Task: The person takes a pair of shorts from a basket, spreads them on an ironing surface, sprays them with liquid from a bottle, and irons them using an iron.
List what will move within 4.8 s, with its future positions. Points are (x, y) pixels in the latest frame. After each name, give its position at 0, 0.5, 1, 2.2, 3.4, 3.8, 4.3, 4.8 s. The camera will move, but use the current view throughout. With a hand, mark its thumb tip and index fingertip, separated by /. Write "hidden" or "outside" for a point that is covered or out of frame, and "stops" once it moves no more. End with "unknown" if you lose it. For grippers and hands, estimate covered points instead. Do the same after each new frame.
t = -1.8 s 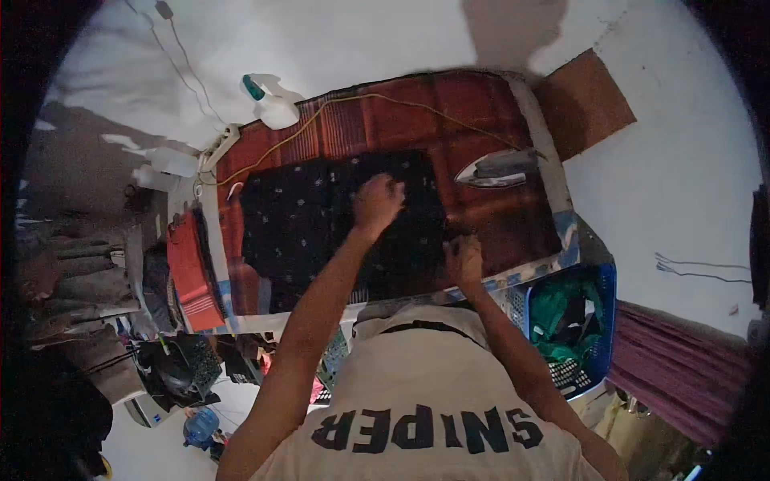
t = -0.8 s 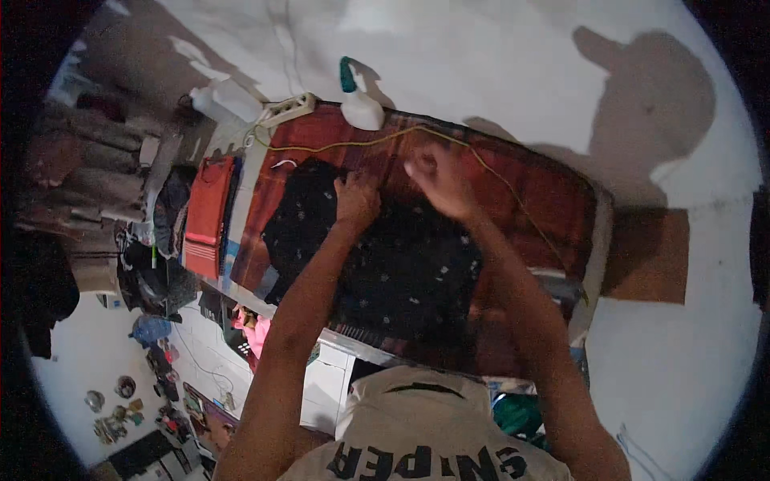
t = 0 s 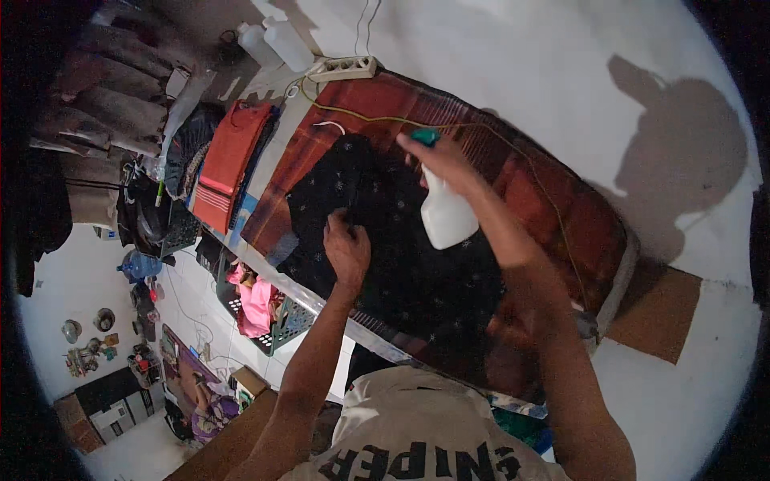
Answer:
black patterned shorts: (397, 240) (391, 246) (390, 253) (396, 244) (375, 237) (383, 232) (388, 233) (386, 252)
white spray bottle with green nozzle: (444, 204) (489, 288) (412, 347) (478, 153) stops
clothes iron with yellow cord: (582, 322) (582, 322) (582, 322) (554, 322) (302, 290) (302, 285) (402, 321) (444, 283)
left hand: (354, 229)/(343, 213) (356, 288)/(346, 259) (332, 246)/(330, 233) (303, 274)/(307, 260) (289, 246)/(280, 235) (291, 238)/(282, 233) (294, 236)/(287, 231) (385, 196)/(393, 168)
right hand: (399, 134)/(413, 153) (467, 225)/(472, 239) (401, 293)/(410, 303) (561, 317)/(574, 284) (311, 284)/(323, 275) (299, 277)/(309, 270) (420, 305)/(427, 295) (449, 265)/(464, 259)

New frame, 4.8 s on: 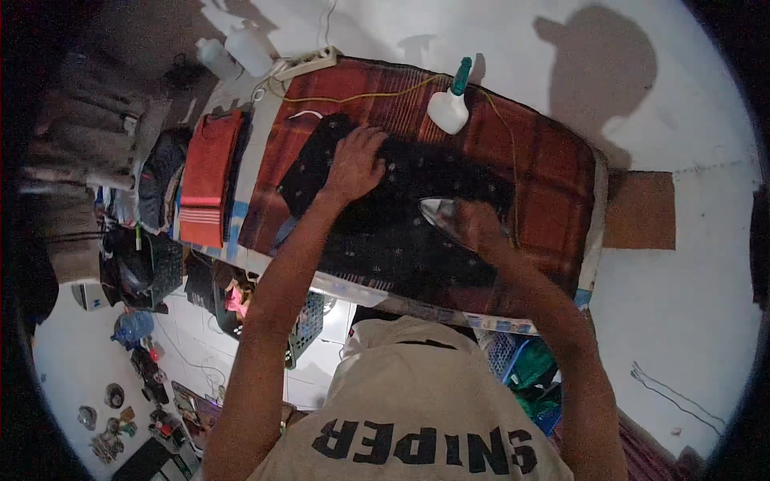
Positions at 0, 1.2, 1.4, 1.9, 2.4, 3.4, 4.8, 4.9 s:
black patterned shorts: (392, 212) (378, 218) (378, 216) (392, 208) stops
clothes iron with yellow cord: (457, 219) (402, 149) (391, 136) (428, 219) (484, 193) (435, 198) (444, 278) (458, 257)
left hand: (378, 161)/(381, 133) (313, 142)/(319, 131) (308, 143)/(314, 132) (371, 158)/(380, 140) (407, 187)/(409, 155) (383, 133)/(380, 129) (395, 156)/(393, 135) (409, 210)/(403, 185)
right hand: (451, 211)/(462, 203) (384, 159)/(401, 157) (368, 148)/(384, 145) (413, 219)/(429, 215) (469, 186)/(488, 188) (416, 208)/(430, 204) (436, 293)/(433, 287) (450, 269)/(450, 259)

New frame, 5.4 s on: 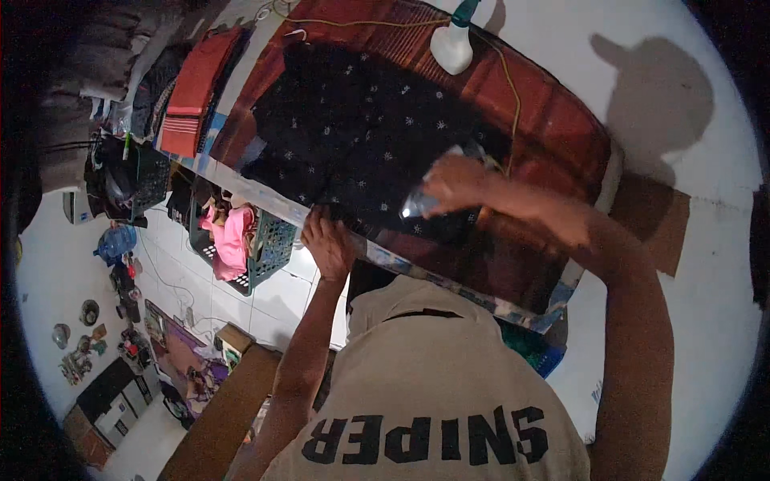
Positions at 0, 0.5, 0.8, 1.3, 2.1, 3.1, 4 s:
black patterned shorts: (371, 138) (371, 138) (371, 138) (357, 134) (356, 133) (349, 133) (369, 133)
clothes iron with yellow cord: (443, 185) (450, 172) (408, 168) (370, 189) (314, 183) (362, 211) (552, 180)
left hand: (341, 223)/(325, 205) (362, 217)/(331, 198) (323, 207)/(300, 194) (256, 165)/(255, 147) (233, 146)/(230, 139) (229, 145)/(227, 140) (426, 249)/(432, 230)
right hand: (431, 214)/(435, 191) (440, 188)/(453, 170) (393, 190)/(405, 168) (346, 198)/(362, 184) (284, 188)/(293, 182) (345, 221)/(345, 212) (545, 152)/(562, 145)

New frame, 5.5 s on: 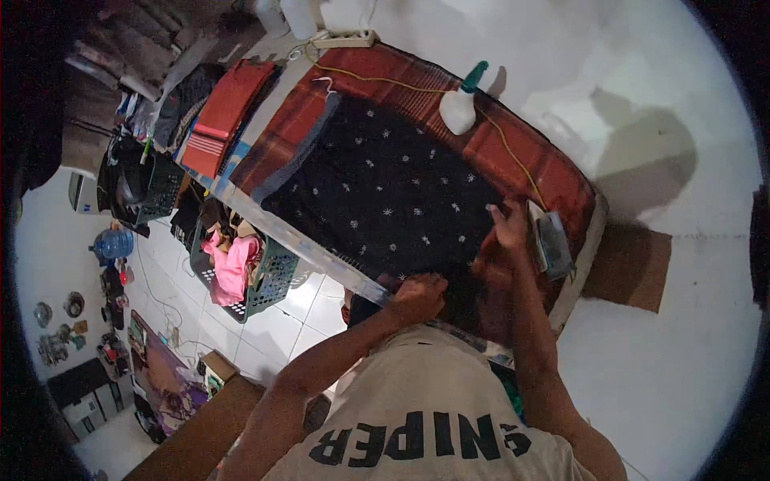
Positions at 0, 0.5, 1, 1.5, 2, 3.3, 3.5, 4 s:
white spray bottle with green nozzle: (460, 106) (460, 106) (460, 106) (460, 106) (460, 106) (457, 259) (426, 218) (412, 250)
left hand: (440, 298)/(442, 287) (365, 233)/(359, 210) (332, 164)/(322, 144) (357, 102)/(361, 93) (378, 139)/(388, 119) (265, 174)/(260, 157) (265, 171)/(260, 155) (268, 169)/(266, 153)
right hand: (498, 208)/(508, 199) (495, 214)/(508, 203) (468, 233)/(486, 219) (505, 200)/(514, 194) (464, 193)/(487, 178) (506, 209)/(496, 219) (458, 163)/(448, 181) (426, 190)/(435, 205)

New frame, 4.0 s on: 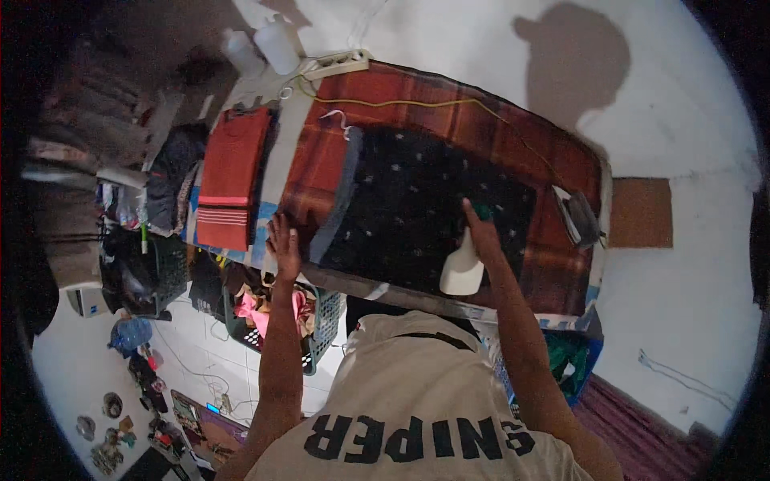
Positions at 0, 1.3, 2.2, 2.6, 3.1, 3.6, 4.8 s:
white spray bottle with green nozzle: (464, 262) (467, 101) stops
clothes iron with yellow cord: (576, 218) hidden (475, 224) (478, 202) (501, 213) (522, 190) (393, 256)
left hand: (293, 230)/(281, 214) (421, 269)/(406, 246) (414, 243)/(388, 226) (412, 248)/(383, 232) (414, 245)/(386, 227) (415, 242)/(388, 224) (311, 234)/(298, 225)
right hand: (462, 206)/(466, 214) (461, 83)/(477, 69) (458, 213)/(469, 200) (458, 188)/(466, 177) (488, 210)/(497, 198) (507, 172)/(519, 165) (377, 257)/(386, 243)

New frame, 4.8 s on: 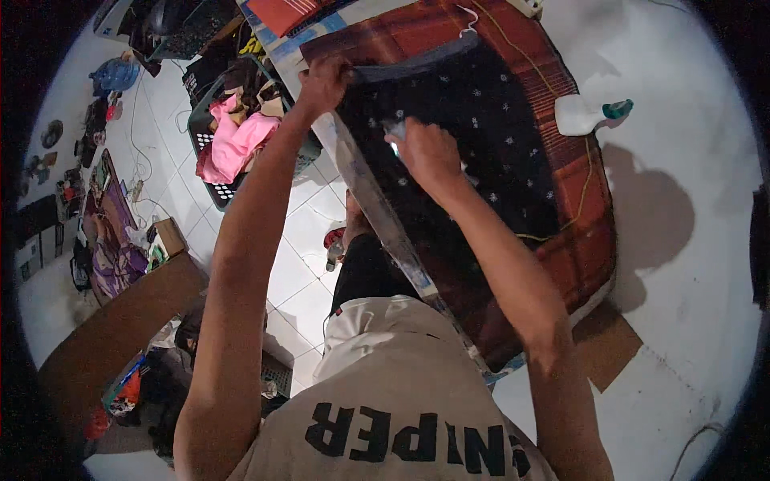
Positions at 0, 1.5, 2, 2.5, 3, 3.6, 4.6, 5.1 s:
clothes iron with yellow cord: (415, 149) (476, 141) (498, 118) (517, 98) (501, 85) (490, 92) (505, 149) (471, 162)
left hand: (351, 76)/(347, 61) (435, 71)/(431, 51) (465, 60)/(466, 33) (472, 54)/(466, 33) (474, 48)/(468, 31) (436, 63)/(429, 47) (424, 166)/(426, 131) (386, 177)/(375, 158)
right hand: (392, 142)/(412, 140) (467, 118)/(487, 127) (488, 98)/(507, 105) (505, 72)/(518, 86) (490, 60)/(508, 71) (473, 76)/(492, 80) (493, 138)/(512, 140) (451, 155)/(469, 149)

